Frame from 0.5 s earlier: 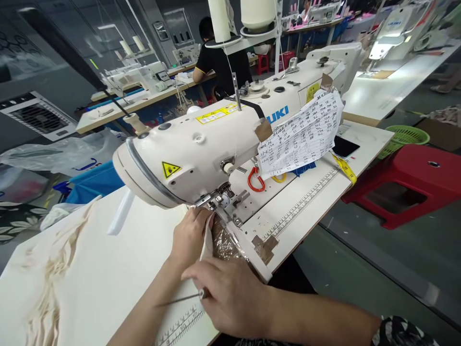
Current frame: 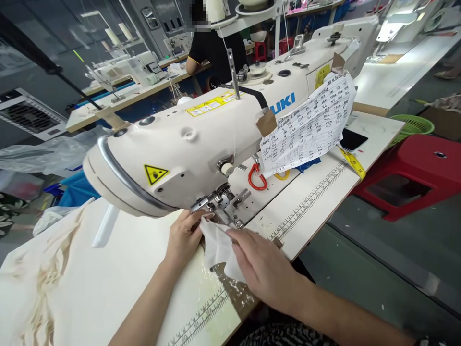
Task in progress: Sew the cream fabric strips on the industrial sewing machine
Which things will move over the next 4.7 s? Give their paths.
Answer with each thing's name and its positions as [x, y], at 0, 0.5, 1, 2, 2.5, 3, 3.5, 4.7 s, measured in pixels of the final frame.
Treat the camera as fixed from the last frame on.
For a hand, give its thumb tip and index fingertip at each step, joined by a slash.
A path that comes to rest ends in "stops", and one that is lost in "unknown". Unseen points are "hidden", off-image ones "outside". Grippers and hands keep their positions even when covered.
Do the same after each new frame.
wooden-handled awl: [225, 254] [238, 222] [238, 222] hidden hidden [237, 223] [256, 274] [249, 262]
sheer cream fabric piece: [219, 248] [215, 240] [214, 240] [213, 243] [218, 242] [215, 241] [231, 274] [238, 269]
left hand: [206, 219]/[209, 216] [204, 218]/[208, 219] [205, 217]/[208, 221] [210, 220]/[211, 216] [205, 218]/[207, 217] [204, 217]/[206, 218] [206, 231]/[218, 221] [215, 241]/[218, 217]
right hand: [237, 247]/[224, 235] [235, 238]/[230, 236] [234, 237]/[228, 234] [234, 235]/[227, 230] [227, 234]/[223, 228] [235, 235]/[226, 228] [263, 276]/[250, 274] [256, 266]/[242, 258]

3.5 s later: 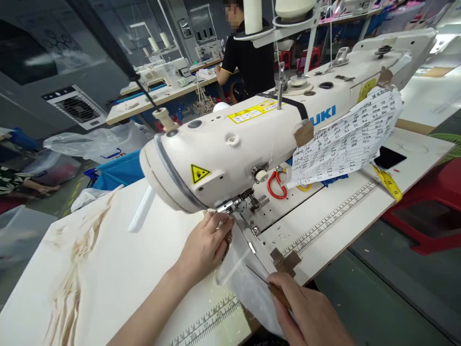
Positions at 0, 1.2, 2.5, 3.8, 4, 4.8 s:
wooden-handled awl: [272, 286] [266, 272] [248, 248] [282, 270] [282, 269] [265, 258]
sheer cream fabric piece: [246, 281] [250, 279] [239, 251] [233, 243] [233, 241] [205, 220]
left hand: [224, 233]/[236, 225] [232, 244]/[236, 221] [229, 240]/[232, 220] [238, 251]/[239, 228] [239, 252]/[240, 230] [236, 245]/[236, 222]
right hand: [280, 290]/[266, 285] [273, 278]/[258, 266] [256, 256]/[247, 248] [279, 275]/[271, 274] [280, 273]/[271, 271] [265, 264]/[256, 261]

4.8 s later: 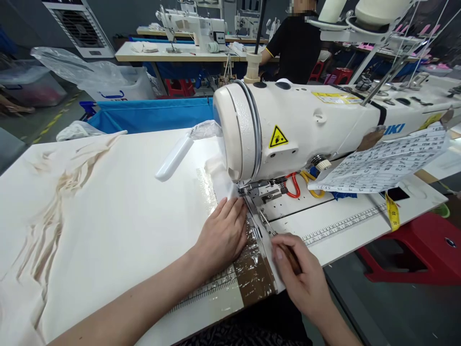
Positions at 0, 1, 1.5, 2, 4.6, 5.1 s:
wooden-handled awl: [281, 244] [254, 218] [239, 242] [217, 276] hidden hidden
sheer cream fabric piece: [229, 192] [221, 176] [216, 173] stops
sheer cream fabric piece: hidden hidden hidden outside [253, 252] [260, 249]
left hand: [247, 225]/[250, 205] [238, 213]/[243, 199] [12, 321]/[37, 296] outside [246, 226]/[244, 204] [244, 226]/[248, 208]
right hand: [280, 250]/[271, 245] [251, 233]/[243, 220] unknown

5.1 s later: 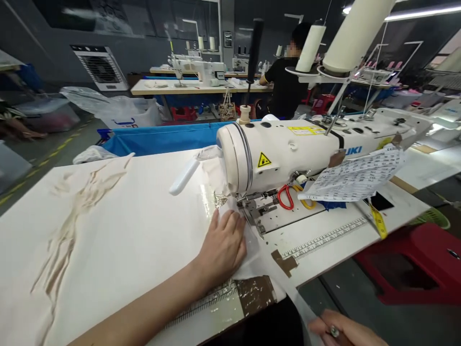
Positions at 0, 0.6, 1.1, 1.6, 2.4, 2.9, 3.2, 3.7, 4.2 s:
wooden-handled awl: hidden [305, 300] [288, 277] [282, 284] [281, 293] [276, 274] [272, 272] [254, 282] [263, 227]
sheer cream fabric piece: [258, 258] [262, 253] [268, 263] [259, 279] [257, 264] [256, 251] [254, 246] [248, 256] [247, 242]
left hand: [243, 236]/[245, 219] [244, 236]/[246, 219] [244, 234]/[245, 219] [235, 231]/[243, 218] [241, 233]/[246, 216] [242, 234]/[246, 217] [238, 227]/[244, 214] [236, 211]/[239, 212] [237, 212]/[237, 213]

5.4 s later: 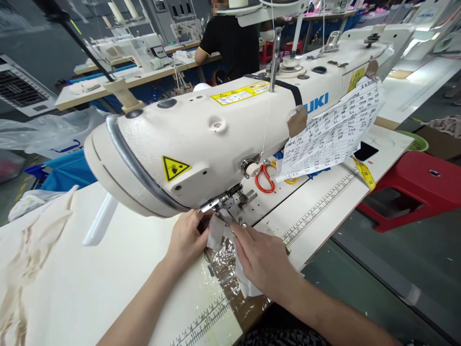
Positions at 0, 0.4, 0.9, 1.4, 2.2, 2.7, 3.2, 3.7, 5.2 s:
wooden-handled awl: [243, 227] [243, 226] [243, 225] [280, 315] [290, 283] [276, 276] [260, 260] [250, 246] hidden
sheer cream fabric piece: [230, 252] [230, 252] [231, 251] [248, 273] [262, 284] [261, 303] [250, 299] [245, 287] [227, 295]
left hand: [213, 220]/[213, 216] [212, 217]/[212, 217] [212, 218]/[212, 219] [211, 233]/[224, 220] [206, 240]/[222, 220] [207, 233]/[221, 220] [208, 232]/[221, 220] [208, 233]/[220, 221] [212, 223]/[215, 226]
right hand: [238, 238]/[231, 227] [239, 240]/[230, 227] [238, 238]/[231, 227] [292, 313]/[268, 307] [278, 294]/[267, 292] [271, 286]/[260, 279] [254, 273]/[244, 266] [244, 259]/[235, 251] unknown

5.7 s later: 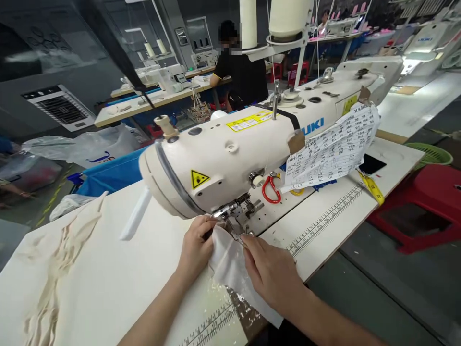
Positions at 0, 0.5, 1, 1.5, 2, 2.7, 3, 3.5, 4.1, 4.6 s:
wooden-handled awl: [247, 235] [249, 233] [250, 234] [250, 234] [265, 283] [267, 288] [263, 280] [256, 269] [246, 261] [247, 257]
sheer cream fabric piece: [233, 267] [233, 265] [234, 264] [236, 267] [247, 291] [249, 288] [248, 284] [248, 277] [244, 264] [234, 263]
left hand: [220, 226]/[225, 227] [221, 227]/[224, 227] [221, 225]/[223, 225] [219, 227]/[225, 229] [223, 241]/[235, 232] [229, 252]/[235, 231] [230, 250]/[233, 227] [233, 255]/[234, 228] [234, 258]/[237, 232] [219, 240]/[226, 224]
right hand: [248, 250]/[240, 240] [246, 250]/[240, 240] [246, 249]/[240, 240] [247, 248]/[240, 239] [271, 286]/[260, 284] [277, 290]/[259, 278] [275, 283]/[257, 272] [266, 271]/[254, 265] [257, 267]/[248, 264] [251, 264]/[241, 254]

